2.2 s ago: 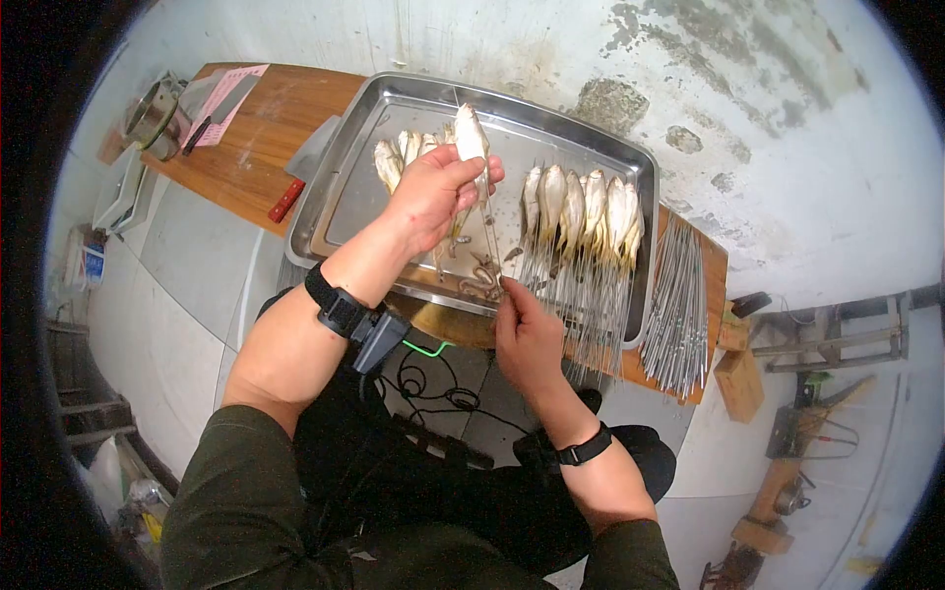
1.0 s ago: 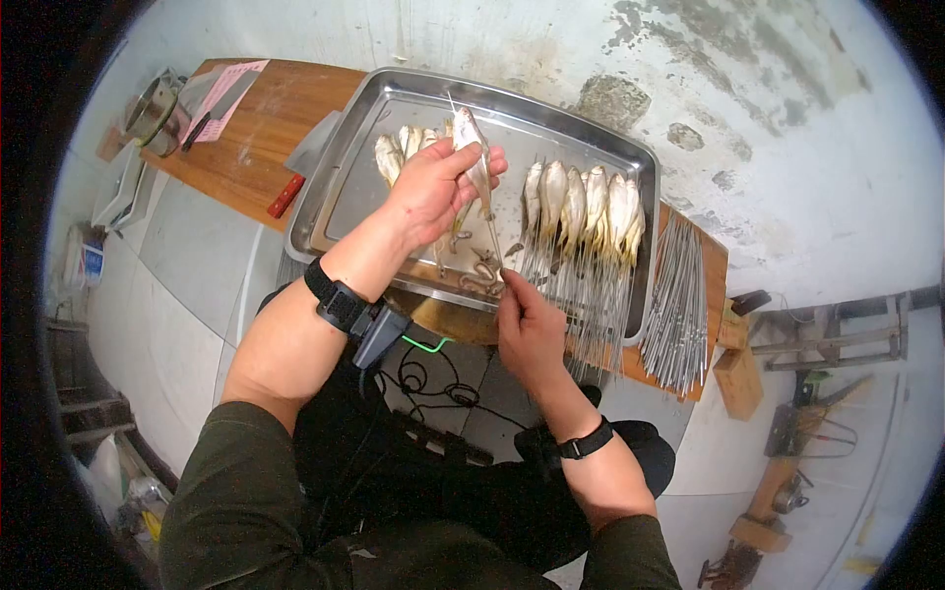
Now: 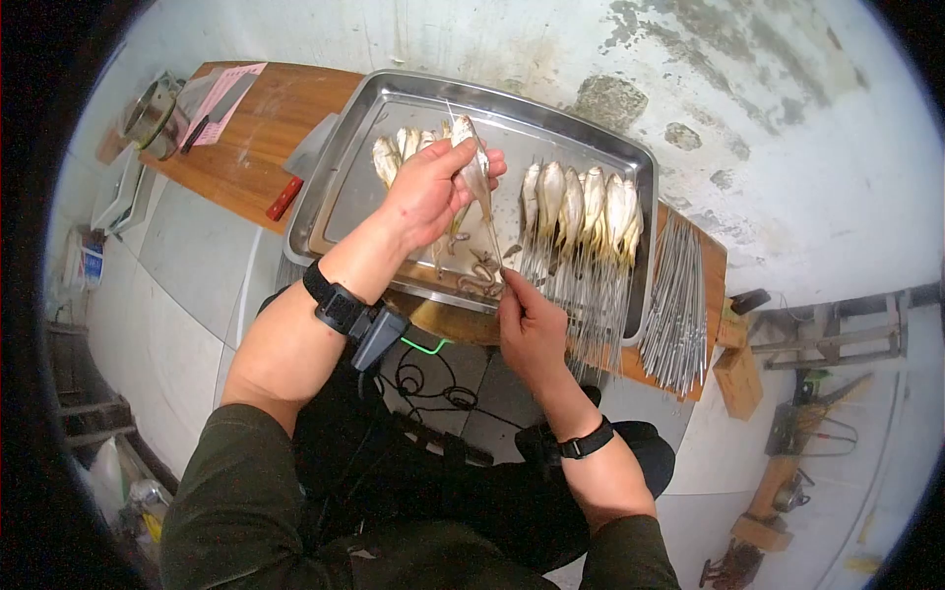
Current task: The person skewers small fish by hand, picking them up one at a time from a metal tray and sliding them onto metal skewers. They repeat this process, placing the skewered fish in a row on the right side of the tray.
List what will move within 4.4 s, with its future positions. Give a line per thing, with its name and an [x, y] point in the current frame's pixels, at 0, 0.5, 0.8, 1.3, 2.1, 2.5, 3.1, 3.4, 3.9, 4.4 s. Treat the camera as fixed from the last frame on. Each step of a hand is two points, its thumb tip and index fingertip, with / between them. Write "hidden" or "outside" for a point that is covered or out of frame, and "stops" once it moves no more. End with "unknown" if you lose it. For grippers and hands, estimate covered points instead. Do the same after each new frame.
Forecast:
small silver-gray fish: [472, 159] [472, 167] [469, 170] [477, 182] [478, 181] [477, 178] [477, 178] [474, 179] [546, 191] [562, 194]
pair of metal skewers: [493, 245] [492, 249] [490, 254] [492, 261] [496, 266] [493, 268] [492, 268] [489, 267] [549, 261] [560, 253]
left hand: [467, 140]/[484, 147] [461, 135]/[479, 141] [457, 129]/[473, 133] [466, 143]/[481, 147] [467, 141]/[480, 146] [473, 146]/[487, 149] [474, 147]/[490, 152] [472, 146]/[486, 151] [456, 145]/[463, 148] [431, 132]/[439, 137]
right hand: [506, 295]/[505, 275] [500, 294]/[501, 271] [499, 295]/[500, 277] [497, 292]/[500, 280] [493, 292]/[501, 289] [490, 294]/[495, 294] [488, 292]/[491, 296] [491, 292]/[491, 293] [551, 281]/[554, 273] [564, 271]/[560, 260]

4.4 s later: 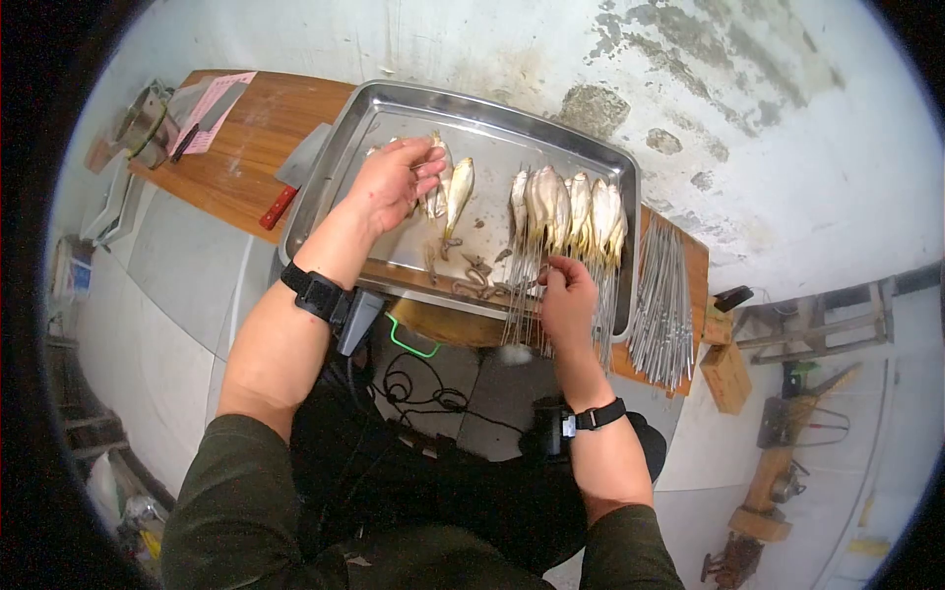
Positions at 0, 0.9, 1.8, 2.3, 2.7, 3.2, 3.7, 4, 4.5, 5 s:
pair of metal skewers: [549, 255] [533, 274] [533, 274] [533, 274] [533, 274] [533, 274] [533, 274] [533, 274] hidden hidden
small yellow-bellied fish: [459, 192] [459, 192] [459, 192] [473, 185] [465, 194] [471, 203] [484, 192] [467, 193] [472, 179] [461, 156]
pair of metal skewers: hidden hidden hidden hidden hidden [647, 314] [686, 324] [579, 322] [524, 281] [492, 252]
left hand: [428, 141]/[435, 146] [391, 124]/[397, 126] [477, 193]/[456, 168] [472, 196]/[467, 179] [483, 205]/[472, 185] [481, 212]/[473, 186] [494, 207]/[483, 196] [483, 187]/[489, 185] [469, 165]/[485, 160] [445, 137]/[476, 137]
right hand: [555, 272]/[550, 262] [651, 291]/[650, 292] [602, 307]/[595, 306] [597, 303]/[591, 303] [621, 314]/[623, 319] [652, 313]/[649, 314] [692, 334]/[687, 334] [584, 356]/[578, 348] [528, 328]/[526, 325] [514, 316]/[510, 308]

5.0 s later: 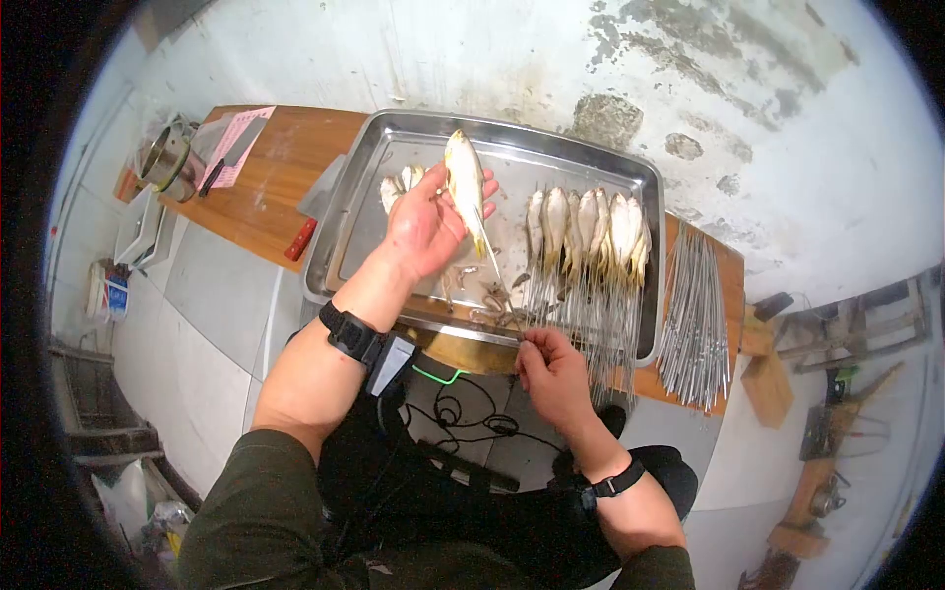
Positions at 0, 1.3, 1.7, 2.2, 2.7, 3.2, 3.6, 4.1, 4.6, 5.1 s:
small yellow-bellied fish: [465, 183] hidden [450, 184] [449, 182] [450, 176] [451, 175] [457, 180] [483, 195] [486, 225] [481, 214]
pair of metal skewers: [501, 280] [500, 277] [497, 277] [498, 274] [494, 277] [497, 278] [509, 269] [518, 269] [526, 287] [529, 293]
right hand: [525, 346]/[521, 337] [527, 343]/[526, 340] [526, 345]/[524, 344] [527, 345]/[526, 342] [526, 346]/[524, 344] [528, 345]/[526, 343] [532, 340]/[530, 337] [528, 305]/[526, 304] [536, 314]/[534, 312] [537, 333]/[538, 332]

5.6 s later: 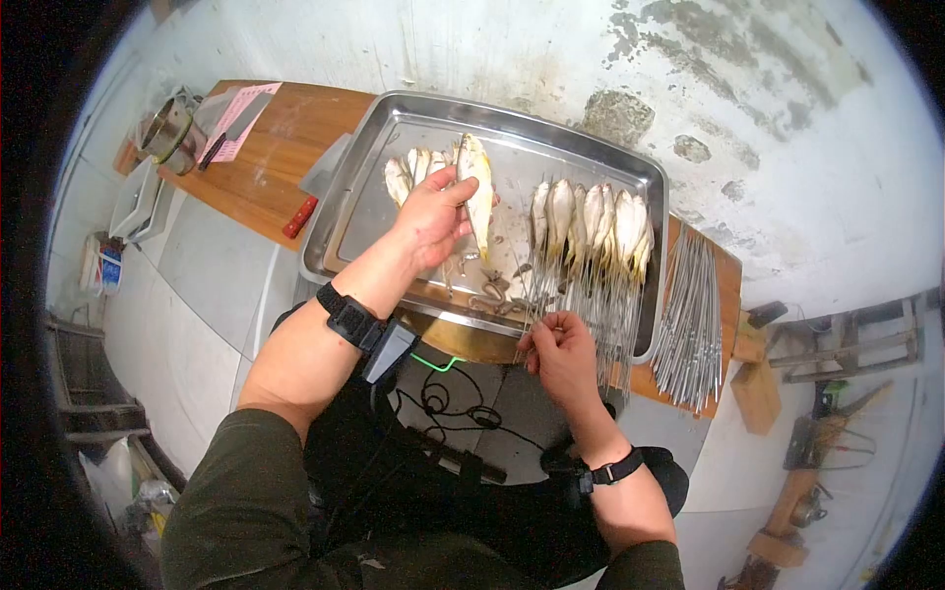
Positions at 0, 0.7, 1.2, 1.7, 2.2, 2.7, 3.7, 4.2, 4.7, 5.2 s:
small yellow-bellied fish: [475, 186] [468, 167] [464, 162] [467, 163] [474, 170] [477, 176] [481, 178] [468, 170] [461, 162] [474, 172]
pair of metal skewers: [530, 283] [526, 280] [506, 277] stops
left hand: [476, 183]/[484, 174] [469, 175]/[473, 159] [467, 176]/[469, 151] [473, 178]/[472, 152] [480, 180]/[480, 157] [484, 184]/[486, 163] [481, 176]/[491, 172] [467, 160]/[479, 161] [460, 155]/[473, 155] [471, 163]/[484, 164]
right hand: [533, 324]/[538, 326] [532, 335]/[531, 332] [526, 334]/[524, 332] [525, 336]/[523, 334] [520, 335]/[518, 333] [518, 333]/[516, 332] [514, 317]/[511, 317] [510, 320]/[509, 317] [510, 332]/[510, 330] [513, 321]/[512, 319]

